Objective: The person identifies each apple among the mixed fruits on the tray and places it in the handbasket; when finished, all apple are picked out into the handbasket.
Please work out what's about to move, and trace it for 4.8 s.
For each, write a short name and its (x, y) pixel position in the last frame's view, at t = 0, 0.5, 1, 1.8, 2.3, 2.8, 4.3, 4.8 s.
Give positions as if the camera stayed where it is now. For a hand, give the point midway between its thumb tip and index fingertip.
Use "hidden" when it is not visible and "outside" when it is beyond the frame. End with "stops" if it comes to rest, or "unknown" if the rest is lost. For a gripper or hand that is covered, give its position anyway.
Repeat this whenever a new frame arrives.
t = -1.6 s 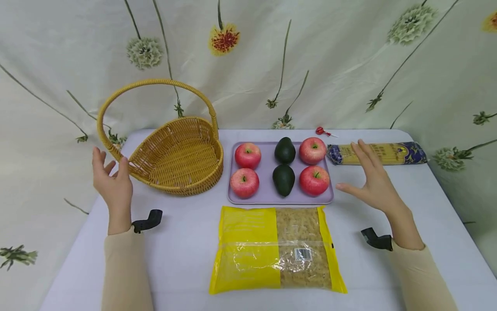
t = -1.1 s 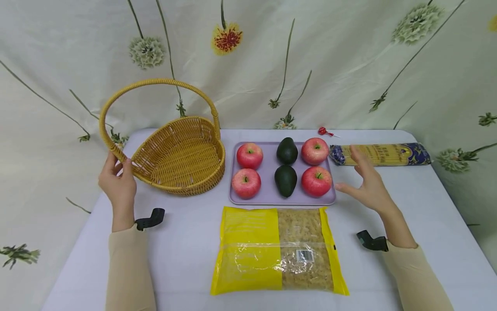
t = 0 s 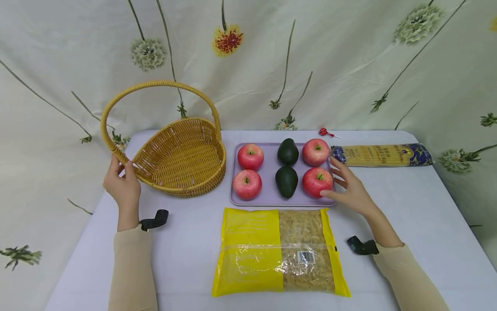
red apple: (318, 182) (318, 182) (317, 183) (317, 182) (315, 173) (260, 149) (176, 149) (176, 155)
right hand: (314, 174) (311, 176) (308, 179) (307, 179) (304, 171) (250, 147) (168, 149) (168, 154)

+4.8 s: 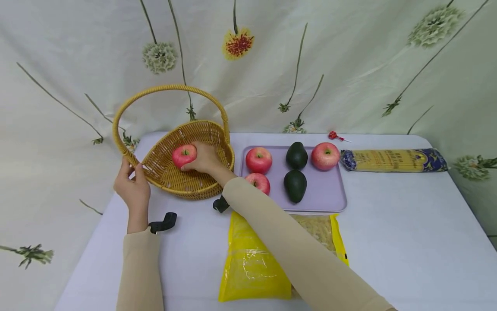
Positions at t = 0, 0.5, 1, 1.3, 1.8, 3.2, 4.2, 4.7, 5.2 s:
right hand: (177, 155) (178, 155) (177, 156) (173, 155) (179, 158) (317, 140) (322, 145) (321, 148) (319, 150)

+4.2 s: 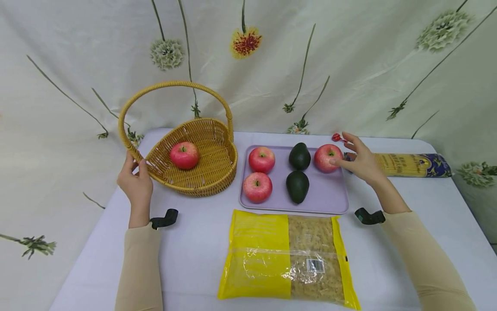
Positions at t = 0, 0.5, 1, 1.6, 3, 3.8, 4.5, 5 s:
red apple: (328, 158) (328, 158) (328, 158) (328, 158) (302, 152) (204, 159) (188, 170) (187, 172)
right hand: (326, 146) (324, 150) (322, 152) (319, 154) (291, 149) (192, 156) (176, 166) (176, 168)

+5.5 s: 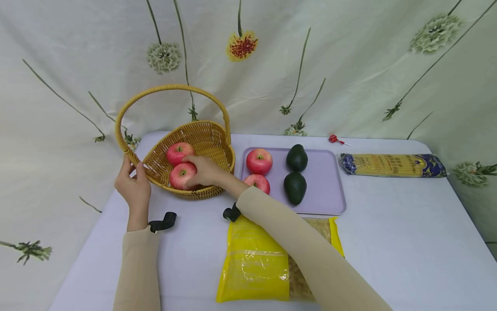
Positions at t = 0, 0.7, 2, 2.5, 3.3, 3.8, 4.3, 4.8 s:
right hand: (174, 172) (172, 169) (236, 151) (252, 148) (253, 153) (251, 155) (249, 157) (247, 159)

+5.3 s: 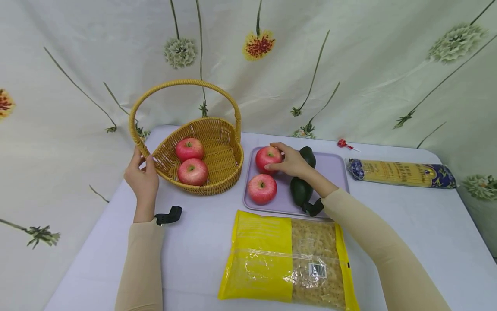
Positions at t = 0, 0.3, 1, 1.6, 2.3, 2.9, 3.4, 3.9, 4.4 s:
red apple: (269, 160) (272, 155) (246, 151) (217, 145) (213, 147) (213, 150) (213, 148) (215, 148) (218, 149)
right hand: (258, 155) (263, 150) (235, 147) (207, 141) (203, 143) (203, 145) (205, 142) (205, 144) (213, 143)

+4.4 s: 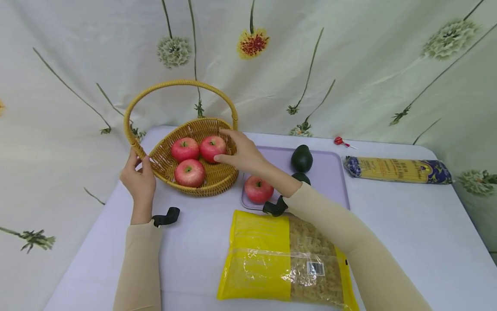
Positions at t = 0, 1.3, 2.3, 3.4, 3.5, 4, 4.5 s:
right hand: (208, 143) (258, 158) (254, 173) (251, 181) (250, 182) stops

